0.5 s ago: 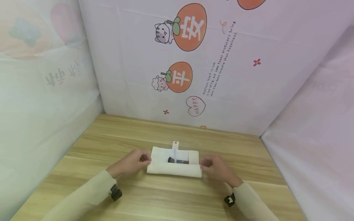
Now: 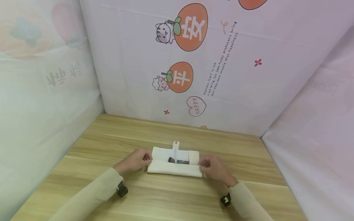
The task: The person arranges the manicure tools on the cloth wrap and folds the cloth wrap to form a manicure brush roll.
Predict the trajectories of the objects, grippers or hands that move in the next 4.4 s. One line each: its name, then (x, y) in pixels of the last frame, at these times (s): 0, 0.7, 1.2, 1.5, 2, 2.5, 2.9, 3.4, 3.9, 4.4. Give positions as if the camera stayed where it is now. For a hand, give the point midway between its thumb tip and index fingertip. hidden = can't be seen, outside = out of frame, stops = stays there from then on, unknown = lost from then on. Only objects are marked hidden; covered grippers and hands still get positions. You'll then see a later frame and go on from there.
white cloth wrap with snap strap: (175, 164) (175, 164) (175, 161) (176, 159) stops
left hand: (154, 161) (157, 169) (157, 166) (158, 158) (158, 151) (163, 155) stops
right hand: (202, 168) (199, 174) (199, 169) (200, 160) (200, 156) (201, 159) (190, 147) (181, 144) (181, 145) (179, 151)

